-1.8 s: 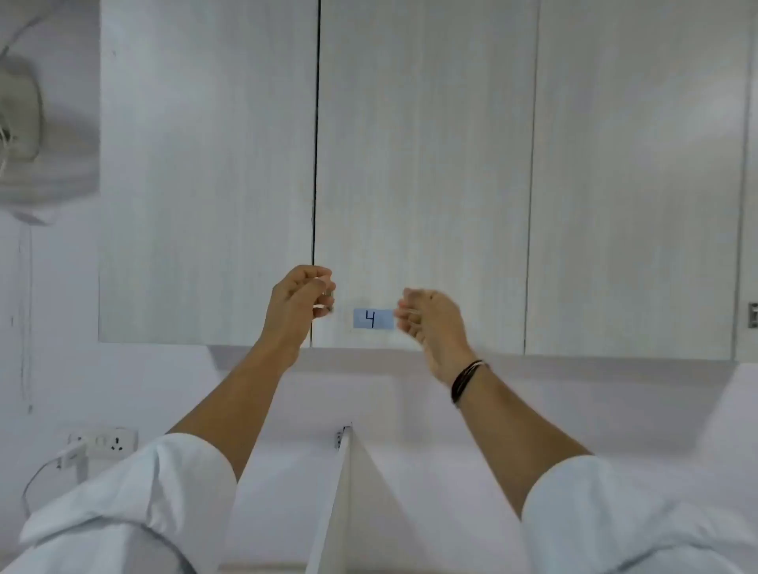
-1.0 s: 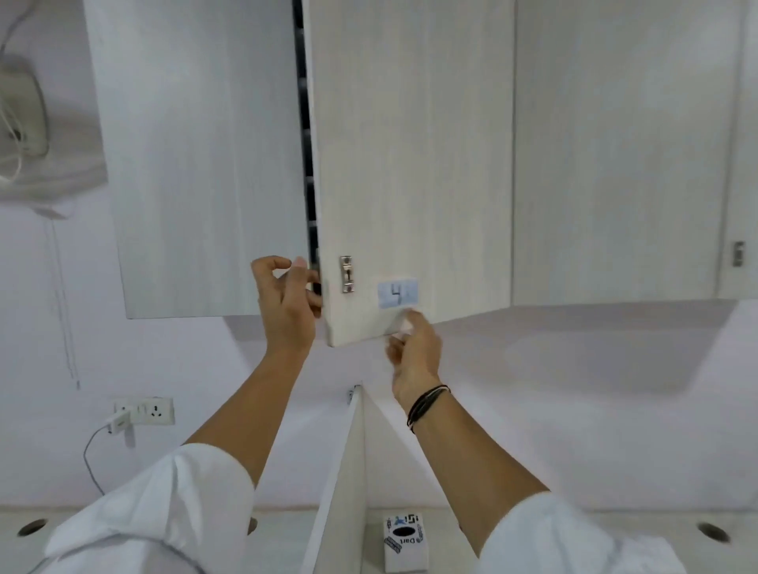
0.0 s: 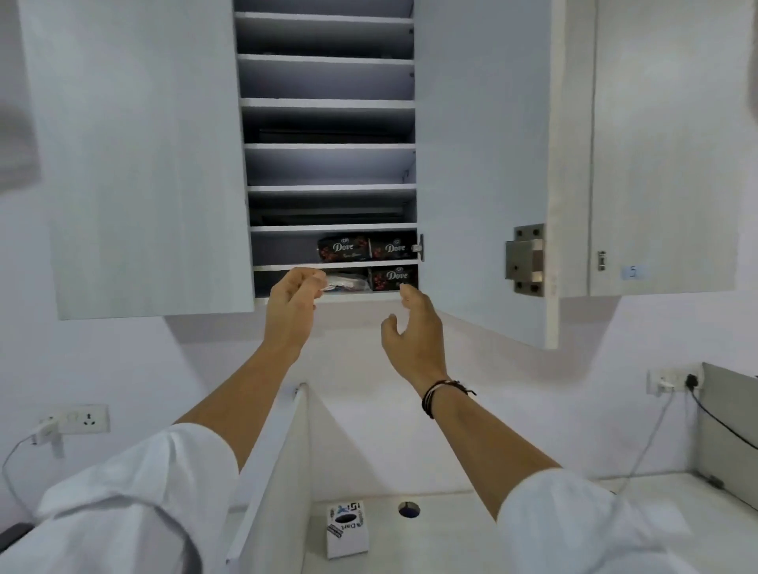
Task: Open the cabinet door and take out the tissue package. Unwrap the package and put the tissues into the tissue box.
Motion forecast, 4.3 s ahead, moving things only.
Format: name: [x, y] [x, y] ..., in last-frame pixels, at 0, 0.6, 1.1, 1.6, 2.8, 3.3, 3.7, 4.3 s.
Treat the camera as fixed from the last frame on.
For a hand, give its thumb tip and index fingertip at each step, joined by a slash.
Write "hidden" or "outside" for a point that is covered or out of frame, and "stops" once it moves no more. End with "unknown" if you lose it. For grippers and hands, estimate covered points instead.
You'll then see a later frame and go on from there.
Dove plastic tissue package: [343, 282] [328, 282] [330, 387] [358, 529] [345, 540] [351, 524] stops
stack of white tissues: hidden hidden hidden hidden [392, 503] outside [369, 572] [369, 572]
white tissue box with stickers: [347, 528] [347, 528] [347, 528] [347, 528] [347, 528] [347, 528] [339, 527] [367, 573]
left hand: [321, 276]/[330, 285] [304, 284]/[304, 284] [332, 393]/[309, 369] [344, 527]/[347, 507] outside outside [323, 543]/[318, 561] [357, 566]/[351, 565]
right hand: [390, 317]/[400, 288] [347, 299]/[350, 289] [336, 411]/[359, 390] [387, 513]/[385, 514] [401, 499]/[408, 514] [366, 564]/[379, 556] [345, 538]/[338, 520] [364, 551]/[377, 573]

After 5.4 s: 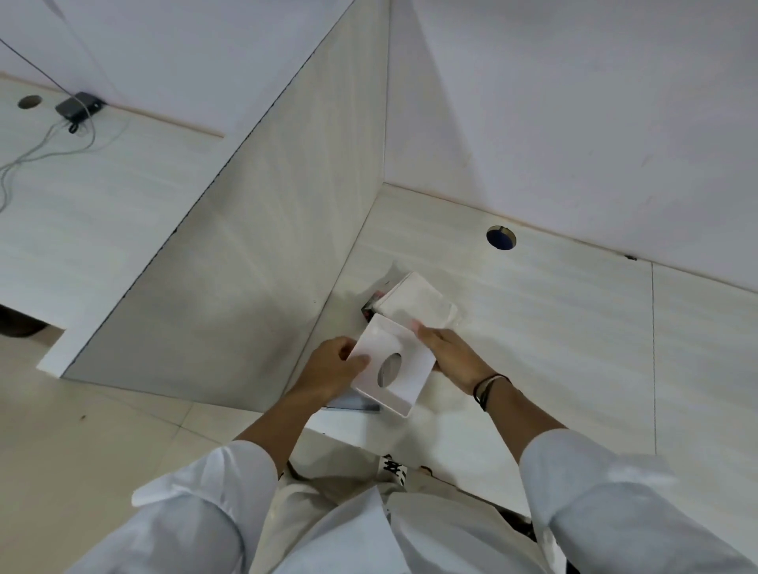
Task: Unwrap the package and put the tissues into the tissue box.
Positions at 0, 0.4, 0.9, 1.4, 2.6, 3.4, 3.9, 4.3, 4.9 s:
stack of white tissues: [417, 302] [408, 304] [424, 274] [381, 329] [380, 336] [383, 342] [343, 322] [342, 330] [369, 339]
white tissue box with stickers: [391, 366] [356, 365] [359, 354] [350, 347] [382, 343] [384, 345] [343, 325] [343, 333] [369, 340]
gray tissue box base: [352, 402] [352, 402] [352, 402] [352, 402] [352, 402] [352, 402] [352, 402] [372, 400] [452, 361]
left hand: [365, 353]/[361, 350] [326, 366]/[326, 368] [332, 345]/[336, 363] [357, 325]/[355, 337] [392, 365]/[365, 336] [379, 375]/[360, 340] [334, 341]/[328, 331] [326, 324]/[328, 326] [352, 327]/[351, 334]
right hand: [413, 325]/[402, 343] [399, 341]/[416, 316] [435, 290]/[434, 286] [418, 339]/[417, 314] [392, 325]/[419, 328] [399, 325]/[420, 337] [399, 369]/[391, 359] [423, 398]/[404, 404] [472, 289]/[472, 332]

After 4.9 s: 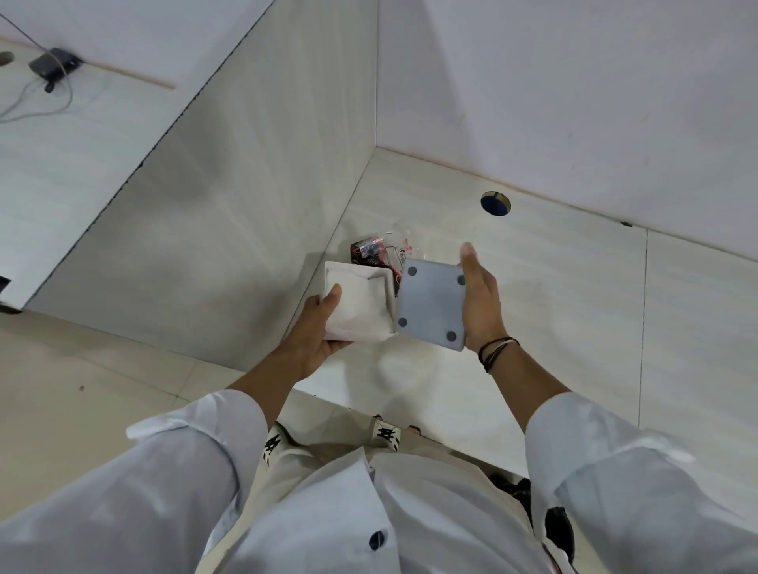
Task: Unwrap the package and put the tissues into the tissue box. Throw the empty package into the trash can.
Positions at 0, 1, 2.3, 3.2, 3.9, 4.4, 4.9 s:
Dove plastic tissue package: [381, 251] [381, 251] [381, 251] [382, 277] outside outside [558, 563]
white tissue box with stickers: [359, 303] [388, 354] [399, 233] [405, 182] stops
gray tissue box base: [432, 303] [394, 316] hidden hidden hidden hidden hidden
left hand: [341, 288]/[340, 297] [383, 303]/[381, 316] [386, 243]/[375, 233] [378, 290]/[373, 290] [382, 444]/[384, 444] [498, 520]/[510, 520] [538, 509]/[537, 511]
right hand: [461, 247]/[461, 292] [403, 271]/[420, 290] [411, 246]/[420, 239] [431, 296]/[443, 302] [450, 523]/[453, 492] outside [538, 570]/[535, 572]

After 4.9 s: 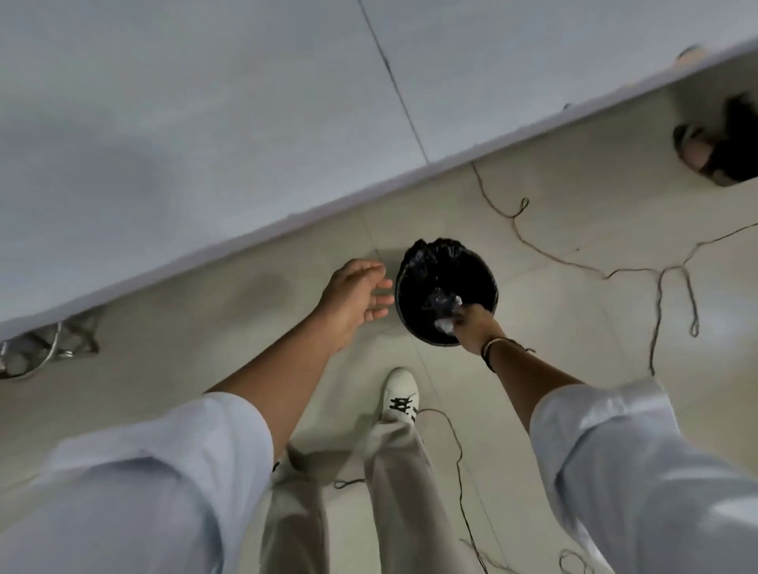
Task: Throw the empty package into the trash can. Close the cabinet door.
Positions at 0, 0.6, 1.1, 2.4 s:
left hand: [381, 270]/[384, 273] [311, 321]/[321, 316] unknown
right hand: [452, 325]/[454, 328] [397, 328]/[390, 313] unknown

